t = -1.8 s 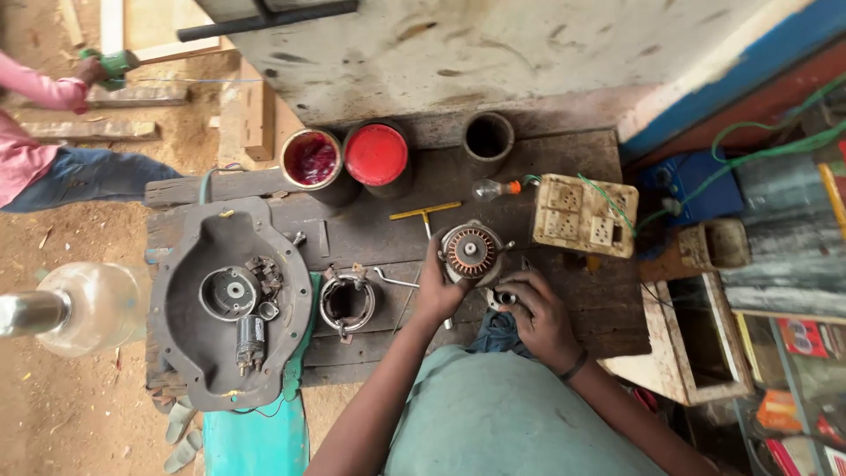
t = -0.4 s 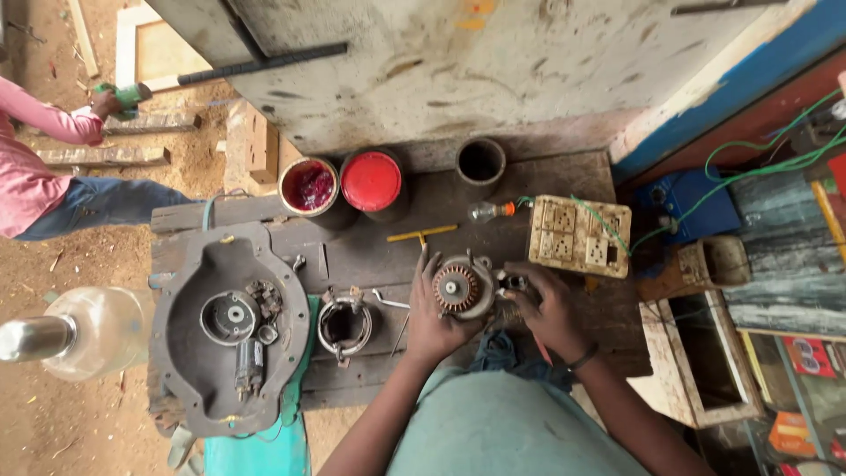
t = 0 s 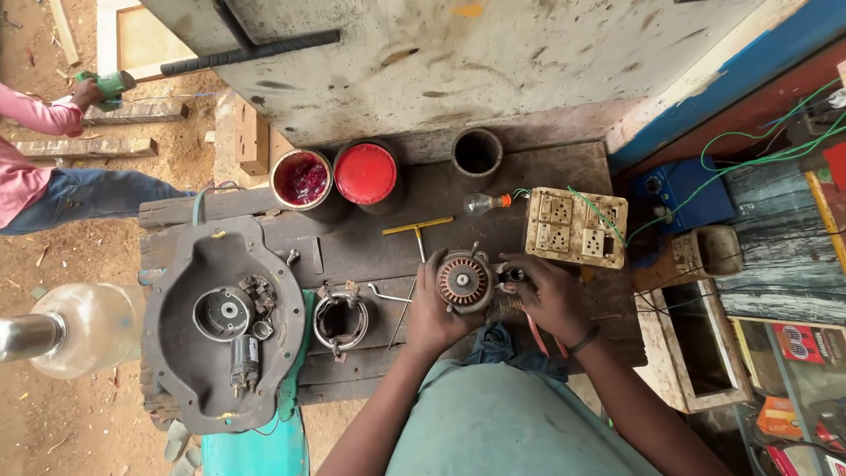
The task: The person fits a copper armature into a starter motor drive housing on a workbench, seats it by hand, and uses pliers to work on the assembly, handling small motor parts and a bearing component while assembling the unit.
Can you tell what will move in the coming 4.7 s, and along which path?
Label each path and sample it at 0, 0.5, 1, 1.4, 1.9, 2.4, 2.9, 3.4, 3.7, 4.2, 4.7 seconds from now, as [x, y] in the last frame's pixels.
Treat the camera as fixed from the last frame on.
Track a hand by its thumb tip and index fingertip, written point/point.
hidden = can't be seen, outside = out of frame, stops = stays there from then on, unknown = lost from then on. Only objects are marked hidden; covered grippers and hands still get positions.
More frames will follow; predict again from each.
starter motor armature and drive housing assembly: [469, 280] [466, 284] [465, 281] [467, 278] [467, 282] [467, 281] [465, 282] [462, 282] [455, 280] [436, 312] [429, 354]
left hand: [483, 315]/[444, 249] [485, 312]/[444, 253] [486, 308]/[443, 250] [484, 306]/[440, 252] [482, 312]/[436, 254] [484, 312]/[440, 254] [482, 312]/[445, 256] [482, 296]/[453, 253] [475, 294]/[445, 256] [467, 325]/[410, 270] [468, 389]/[405, 310]
right hand: [513, 284]/[507, 257] [506, 285]/[502, 261] [510, 276]/[509, 254] [498, 238]/[496, 251] [500, 253]/[505, 266] [499, 287]/[497, 261] [508, 283]/[499, 256] [491, 294]/[497, 251] [487, 293]/[490, 253] [509, 326]/[525, 267] [532, 393]/[527, 319]

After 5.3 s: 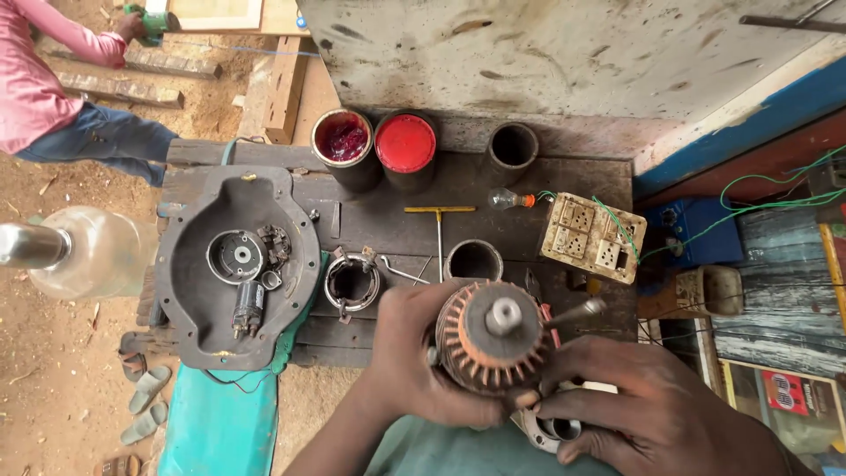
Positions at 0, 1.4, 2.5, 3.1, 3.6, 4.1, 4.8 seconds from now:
starter motor armature and drive housing assembly: [497, 354] [498, 329] [494, 325] [491, 347] [462, 382] [457, 379] [460, 365]
left hand: [512, 407]/[505, 302] [522, 358]/[497, 293] [521, 357]/[499, 301] [526, 381]/[502, 304] [500, 416]/[467, 340] [494, 414]/[461, 345] [501, 402]/[471, 334]
right hand: [561, 460]/[537, 411] [557, 416]/[544, 381] [550, 401]/[538, 375] [565, 387]/[512, 347] [543, 402]/[512, 369] [542, 405]/[510, 375] [543, 391]/[516, 366]

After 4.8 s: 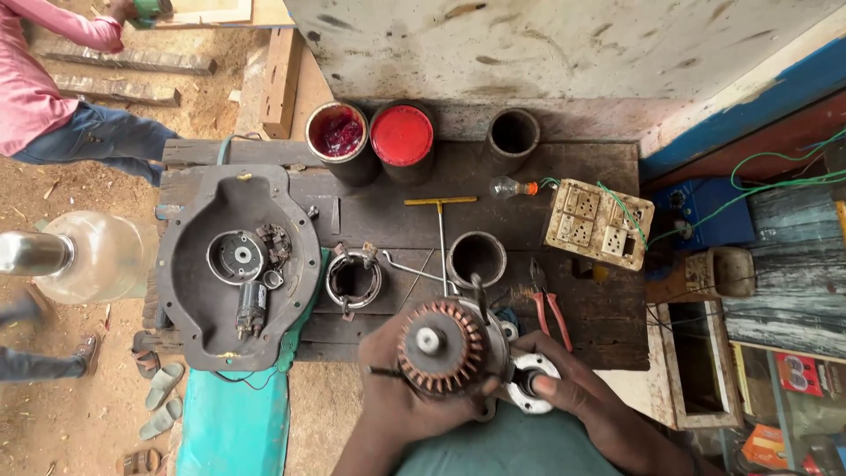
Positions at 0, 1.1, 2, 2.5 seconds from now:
starter motor armature and drive housing assembly: [456, 353] [470, 353] [405, 315] [449, 361]
left hand: [494, 388]/[463, 322] [503, 387]/[472, 320] [342, 308]/[369, 260] [399, 295]/[435, 281]
right hand: [542, 376]/[515, 353] [541, 416]/[532, 372] [547, 421]/[517, 334] [472, 413]/[417, 304]

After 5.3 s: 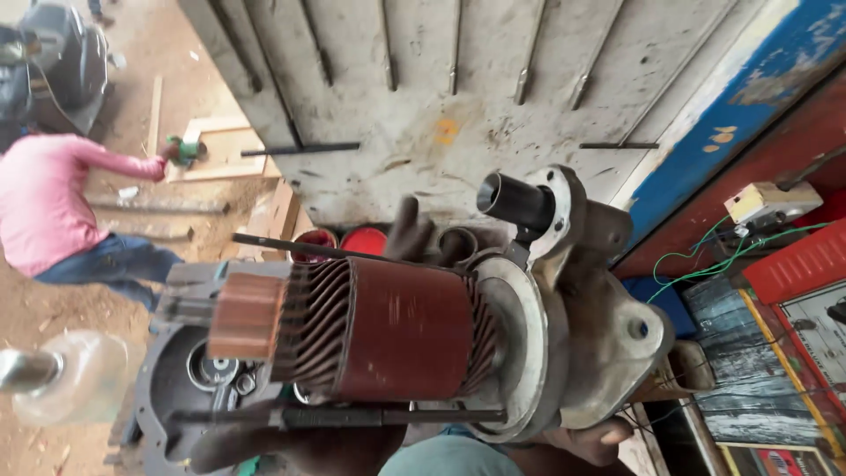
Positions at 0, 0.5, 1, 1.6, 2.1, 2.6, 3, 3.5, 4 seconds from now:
starter motor armature and drive housing assembly: [456, 331] [404, 306] [385, 322] [415, 305] [431, 291] [347, 322] [409, 359] [434, 341] [447, 350]
left hand: outside/[415, 375] [279, 380]/[339, 293] outside/[322, 412] [494, 397]/[361, 249] [444, 353]/[326, 294] [304, 336]/[320, 276] [428, 385]/[378, 314] [431, 369]/[423, 298] [448, 364]/[438, 307]

